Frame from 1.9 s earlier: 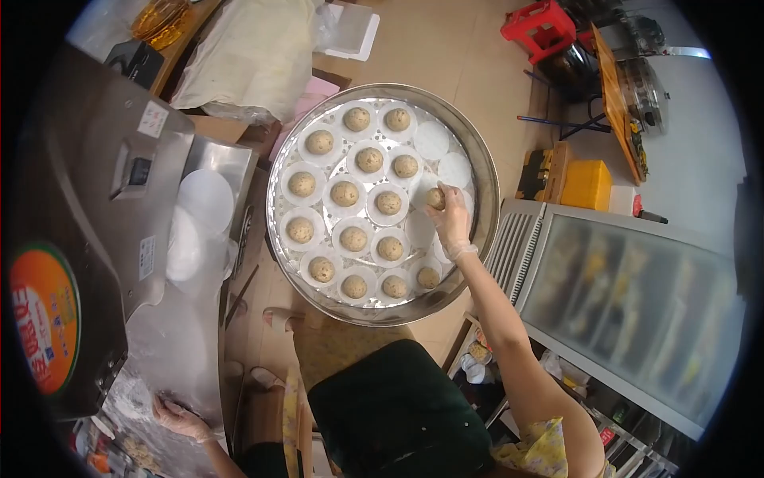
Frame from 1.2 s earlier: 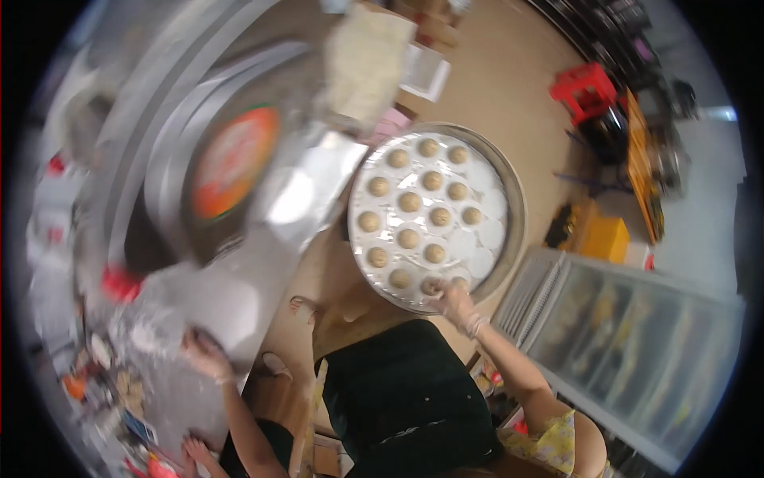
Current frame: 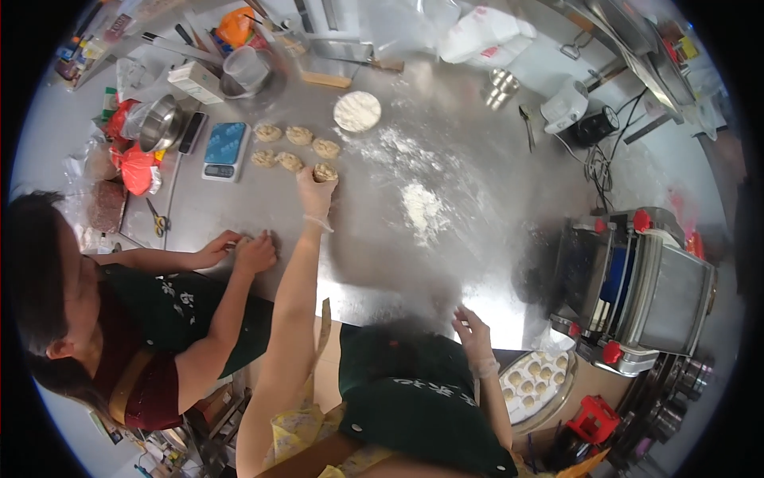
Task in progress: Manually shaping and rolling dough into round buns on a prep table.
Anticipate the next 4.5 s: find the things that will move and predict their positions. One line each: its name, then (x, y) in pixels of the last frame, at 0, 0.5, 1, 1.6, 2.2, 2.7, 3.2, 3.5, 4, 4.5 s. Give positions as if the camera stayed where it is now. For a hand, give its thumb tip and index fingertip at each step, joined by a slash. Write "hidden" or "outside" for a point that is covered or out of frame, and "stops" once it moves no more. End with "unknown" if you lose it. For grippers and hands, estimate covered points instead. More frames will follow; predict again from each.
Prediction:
speckled dough ball: (325, 174) (487, 309) (505, 309) (467, 290) (459, 286) stops
left hand: (337, 178)/(323, 170) (455, 275)/(460, 251) (451, 290)/(455, 255) (459, 302)/(461, 279) (440, 291)/(440, 274) (453, 309)/(463, 297) (460, 296)/(464, 288) (460, 300)/(462, 292) (452, 302)/(468, 288) (461, 313)/(465, 295)
right hand: (453, 323)/(462, 306) (479, 318)/(492, 298) (496, 318)/(513, 301) (471, 280)/(481, 266) (461, 263)/(464, 256) (464, 258)/(468, 258) (470, 263)/(470, 266) (469, 263)/(473, 259) (474, 274)/(478, 269) (484, 286)/(482, 285)

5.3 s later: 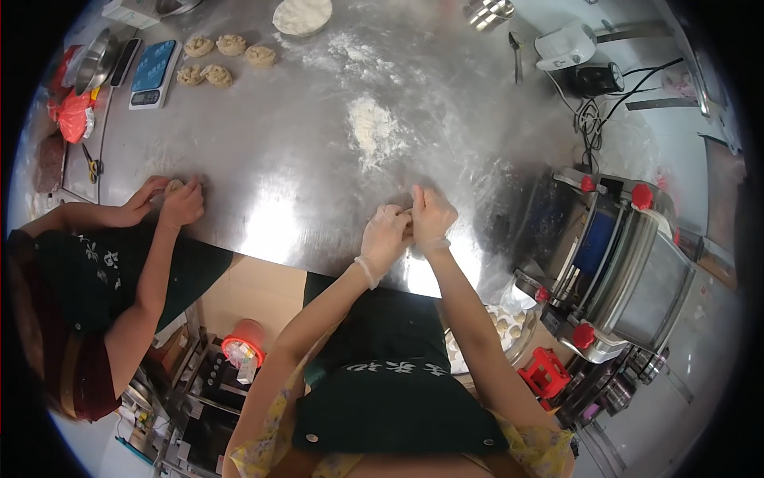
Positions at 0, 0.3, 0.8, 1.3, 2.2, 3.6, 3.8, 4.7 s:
speckled dough ball: (408, 222) (412, 220) (423, 221) (422, 226) (421, 241) (405, 221) (412, 226) (428, 228)
left hand: (412, 232)/(414, 219) (413, 232)/(417, 219) (422, 236)/(422, 231) (416, 227)/(421, 219) (401, 249)/(415, 240) (412, 238)/(416, 224) (410, 235)/(414, 222) (421, 241)/(429, 228)
right hand: (414, 187)/(421, 199) (420, 193)/(424, 208) (438, 197)/(437, 204) (436, 205)/(440, 205) (442, 221)/(435, 220) (407, 199)/(417, 211) (418, 185)/(425, 198) (442, 210)/(441, 221)

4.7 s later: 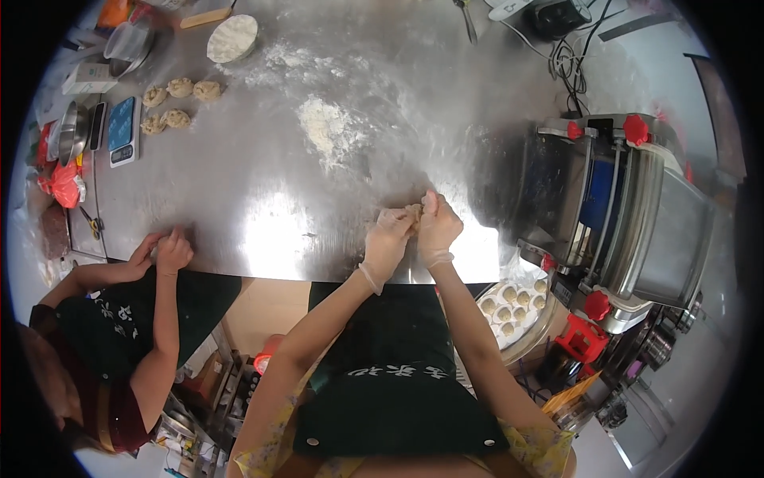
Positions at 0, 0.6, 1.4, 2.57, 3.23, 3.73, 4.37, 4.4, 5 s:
speckled dough ball: (413, 216) (413, 228) (414, 236) (385, 233) (394, 229) (406, 229) (420, 237) (420, 239) (401, 198)
left hand: (408, 231)/(413, 216) (408, 227)/(409, 211) (407, 237)/(411, 227) (402, 252)/(388, 234) (399, 243)/(395, 226) (407, 242)/(407, 226) (414, 248)/(419, 231) (415, 251)/(422, 233) (392, 217)/(394, 190)
right hand: (424, 195)/(426, 206) (432, 204)/(433, 204) (448, 213)/(445, 209) (378, 212)/(383, 208) (383, 200)/(398, 208) (411, 200)/(417, 212) (432, 212)/(432, 219) (432, 214)/(431, 221) (417, 166)/(419, 176)

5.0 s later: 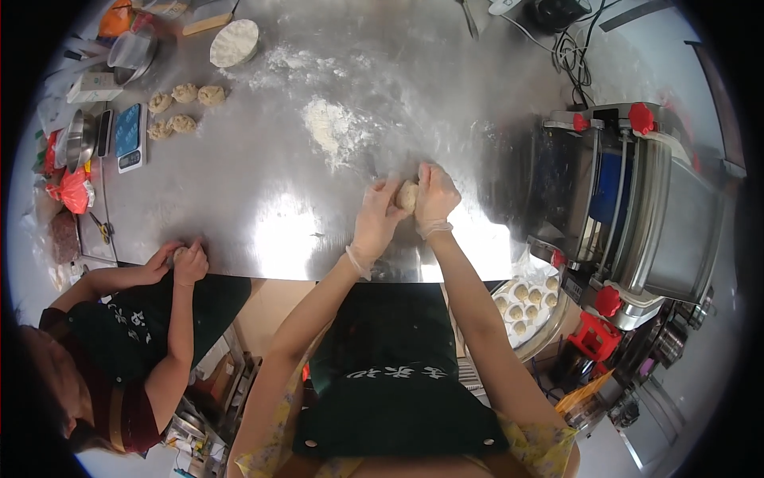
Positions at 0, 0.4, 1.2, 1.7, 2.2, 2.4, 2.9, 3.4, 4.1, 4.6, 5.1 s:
speckled dough ball: (408, 197) (406, 209) (414, 225) (433, 227) (443, 237) (442, 251) (454, 250) (450, 244) (469, 250) (489, 244) (475, 248)
left hand: (401, 217)/(402, 190) (405, 224)/(404, 195) (428, 238)/(432, 207) (448, 248)/(432, 197) (462, 256)/(455, 199) (470, 274)/(467, 203) (480, 258)/(478, 189) (479, 243)/(475, 193) (488, 243)/(506, 193) (516, 242)/(518, 199) (508, 258)/(499, 205)
right hand: (423, 165)/(426, 175) (423, 181)/(425, 190) (462, 231)/(453, 227) (456, 209)/(432, 190) (494, 208)/(443, 175) (480, 222)/(416, 197) (481, 217)/(410, 201) (486, 211)/(440, 172) (507, 193)/(444, 166) (500, 203)/(456, 178) (486, 212)/(427, 199)

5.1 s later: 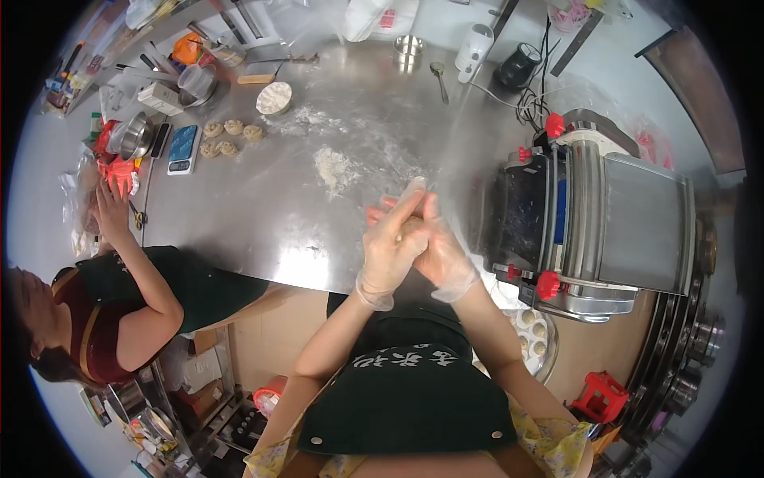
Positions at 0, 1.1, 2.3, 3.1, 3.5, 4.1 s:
speckled dough ball: (412, 231) (359, 284) (369, 248) (370, 247) (367, 254) (365, 253)
left hand: (436, 236)/(424, 196) (362, 269)/(371, 244) (356, 260)/(355, 230) (376, 249)/(376, 225) (362, 266)/(367, 239) (365, 256)/(366, 239)
right hand: (417, 202)/(381, 200) (380, 262)/(364, 251) (394, 258)/(408, 238) (373, 251)/(387, 227) (372, 252)/(386, 230) (366, 248)/(379, 224)

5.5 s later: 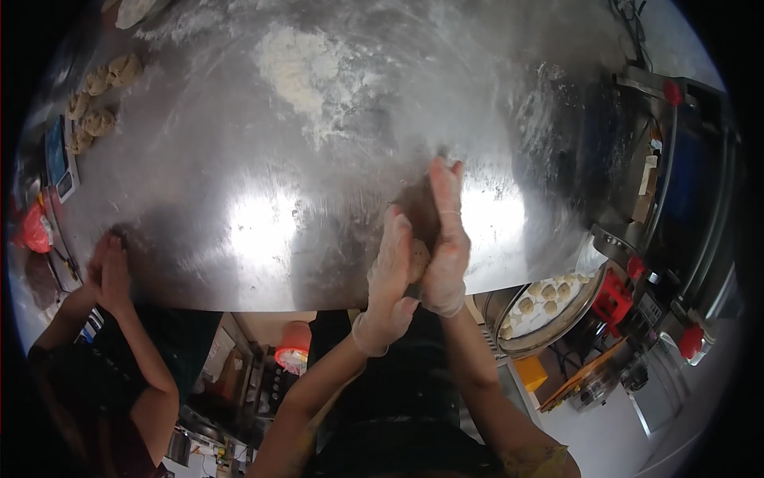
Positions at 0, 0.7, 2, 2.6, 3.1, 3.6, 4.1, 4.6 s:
speckled dough ball: (414, 259) (424, 263) (479, 268) (537, 336) (530, 311) (534, 316) (534, 316) hidden
left hand: (417, 297)/(401, 217) (416, 304)/(406, 219) (359, 222)/(368, 203) (308, 172)/(309, 147) (282, 163)/(280, 135) (325, 182)/(323, 168) (395, 204)/(395, 172) (179, 54)/(132, 68)
right hand: (443, 231)/(439, 168) (453, 265)/(447, 190) (456, 288)/(473, 244) (525, 331)/(538, 330) (518, 309)/(533, 310) (490, 324)/(500, 308) (496, 173)/(485, 203) (509, 184)/(496, 213)

